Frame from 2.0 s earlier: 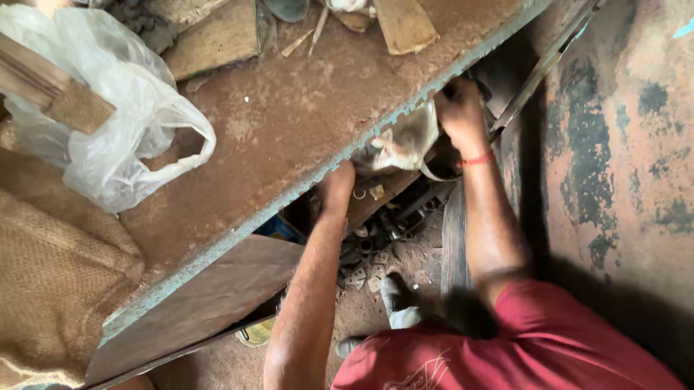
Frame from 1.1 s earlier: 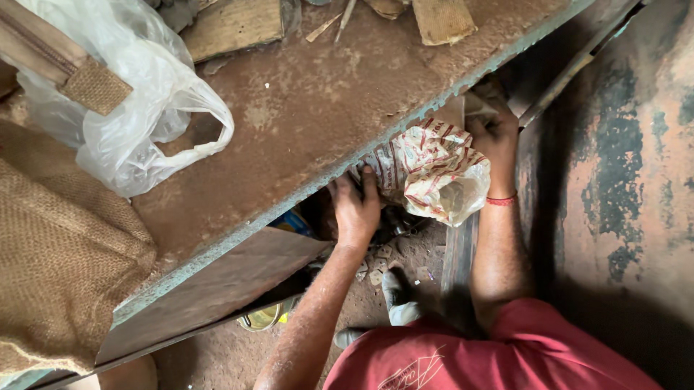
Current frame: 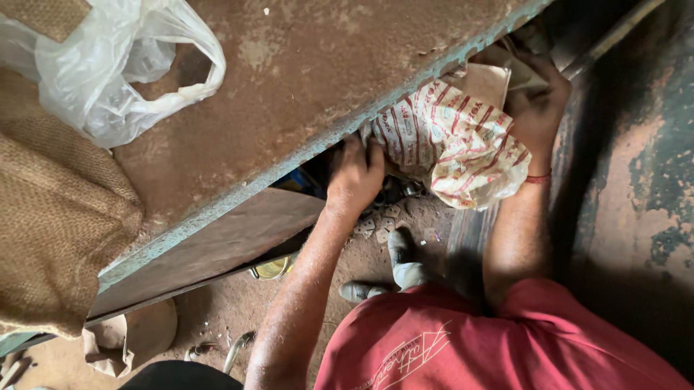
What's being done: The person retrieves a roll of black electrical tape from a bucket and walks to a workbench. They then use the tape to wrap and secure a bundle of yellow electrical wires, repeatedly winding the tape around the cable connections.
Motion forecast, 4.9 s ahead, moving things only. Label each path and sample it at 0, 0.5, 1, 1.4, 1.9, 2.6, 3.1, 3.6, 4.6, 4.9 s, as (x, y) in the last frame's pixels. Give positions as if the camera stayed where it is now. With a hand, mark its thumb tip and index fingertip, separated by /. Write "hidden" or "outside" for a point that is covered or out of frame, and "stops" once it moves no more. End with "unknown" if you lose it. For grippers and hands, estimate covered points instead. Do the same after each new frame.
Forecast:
small round bucket: (450, 117) (537, 105) (455, 196) (352, 297) (259, 334) (180, 281) (144, 248) (137, 242) (93, 246) (93, 246)
white plastic bag with red print: (455, 143) (551, 96) (463, 194) (358, 290) (267, 334) (182, 289) (144, 257) (134, 250) (80, 250) (66, 250)
left hand: (376, 145)/(356, 132) (434, 145)/(419, 123) (425, 241)/(400, 227) (318, 344)/(327, 334) (224, 381)/(227, 363) (144, 306)/(143, 290) (105, 262)/(112, 250) (110, 252)/(113, 243) (89, 262)/(84, 257) (47, 269)/(30, 264)

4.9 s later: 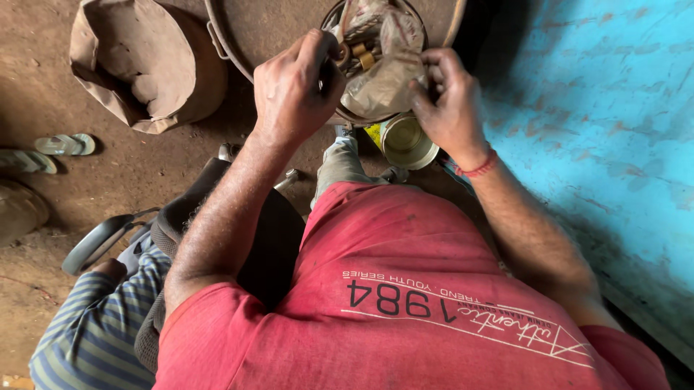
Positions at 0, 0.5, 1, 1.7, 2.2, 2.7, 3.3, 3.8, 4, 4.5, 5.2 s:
white plastic bag with red print: (380, 63) (377, 74) (379, 69) (390, 64) (353, 40) (348, 34) (352, 31) (351, 32) (353, 37) (352, 25) (370, 23)
roll of black electrical tape: hidden hidden hidden (505, 96) (486, 126) (480, 140) (480, 153) (453, 141) (415, 120) hidden hidden
left hand: (339, 73)/(330, 48) (332, 78)/(324, 37) (327, 91)/(337, 55) (379, 118)/(394, 82) (357, 82)/(342, 45) (329, 83)/(341, 60) (352, 78)/(364, 42) (348, 75)/(358, 28) (353, 67)/(343, 16) outside (351, 37)/(351, 18)
right hand: (411, 81)/(420, 59) (407, 98)/(417, 85) (320, 86)/(309, 78) (503, 113)/(507, 104) (480, 143)/(481, 137) (475, 156)/(479, 152) (473, 168)/(476, 166) (453, 145)/(449, 139) (417, 121)/(422, 113) (374, 114)/(381, 78) (386, 126)/(389, 100)

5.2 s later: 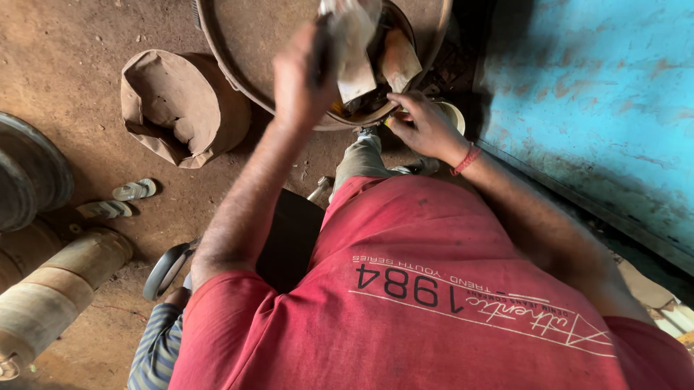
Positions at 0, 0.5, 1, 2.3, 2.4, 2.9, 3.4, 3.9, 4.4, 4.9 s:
white plastic bag with red print: (349, 27) (355, 52) (354, 50) hidden hidden hidden hidden hidden hidden hidden
roll of black electrical tape: hidden hidden (437, 122) (552, 304) (533, 322) outside outside outside outside outside
left hand: (334, 45)/(330, 27) (372, 111)/(374, 80) (375, 110)/(373, 76) (541, 312)/(541, 311) (522, 331)/(518, 332) outside outside outside outside outside
right hand: (392, 121)/(390, 95) (406, 121)/(405, 106) (452, 104)/(436, 104) (553, 312)/(553, 300) (539, 329)/(536, 316) outside outside outside outside outside

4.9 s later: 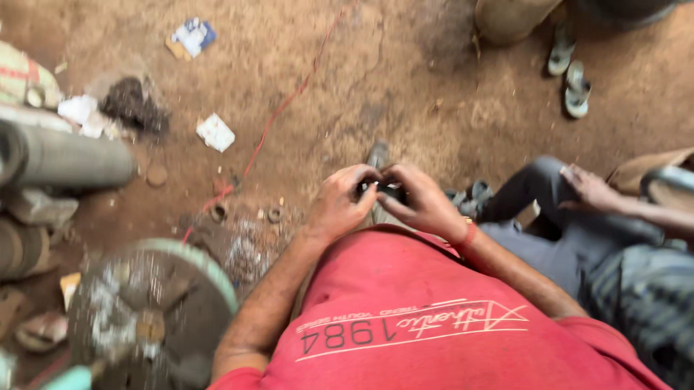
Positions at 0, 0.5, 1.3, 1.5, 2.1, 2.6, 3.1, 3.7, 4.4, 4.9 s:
roll of black electrical tape: (391, 192) outside outside outside outside outside outside outside outside outside
left hand: (374, 187)/(376, 176) outside outside outside outside outside outside outside outside outside
right hand: (377, 196)/(382, 180) outside outside outside outside outside outside outside outside outside

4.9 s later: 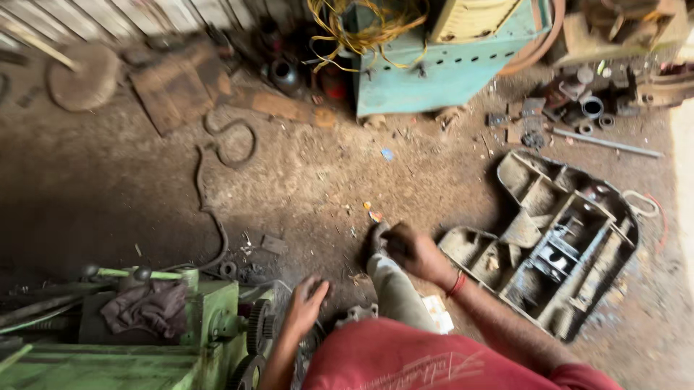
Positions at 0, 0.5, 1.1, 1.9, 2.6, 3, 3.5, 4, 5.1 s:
roll of black electrical tape: (395, 246) (424, 141) (409, 52) (380, 42) (392, 28) (390, 21) (381, 11) (386, 22) (389, 26)
bundle of yellow wires: (360, 27) (360, 27) (360, 27) (379, 12) (380, 2) outside outside outside outside
left hand: (324, 283)/(328, 284) (334, 176)/(339, 180) (366, 32)/(370, 29) (365, 40)/(364, 49) (360, 30)/(368, 36) (365, 20)/(370, 24) (368, 18)/(365, 20) (370, 28)/(371, 34) (364, 16)/(362, 25)
right hand: (388, 251)/(385, 238) (412, 143)/(411, 130) (394, 52)/(400, 51) (371, 35)/(379, 35) (380, 19)/(381, 27) (378, 13)/(381, 16) (371, 4)/(377, 6) (379, 11)/(379, 16) (378, 17)/(380, 26)

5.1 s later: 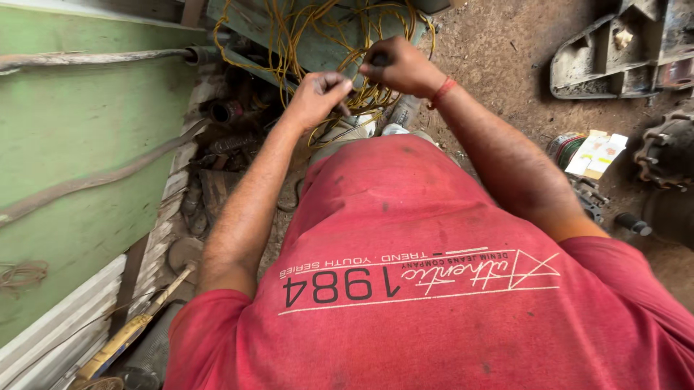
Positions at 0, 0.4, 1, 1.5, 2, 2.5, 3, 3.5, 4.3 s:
roll of black electrical tape: (380, 61) (398, 72) (373, 105) (380, 83) (375, 79) (371, 75) (377, 70) (381, 76) (369, 91)
left hand: (349, 85)/(353, 91) (348, 82)/(350, 88) (359, 92)/(362, 93) (356, 88)/(356, 87) (340, 82)/(339, 79) (343, 89)/(341, 86) (343, 92)/(349, 84) (356, 89)/(354, 92) (353, 99)/(348, 95)
right hand: (362, 70)/(369, 69) (380, 79)/(382, 66) (375, 127)/(380, 77) (368, 85)/(374, 74) (359, 79)/(363, 71) (359, 79)/(361, 72) (359, 66)/(363, 64) (362, 71)/(368, 69) (353, 104)/(364, 95)

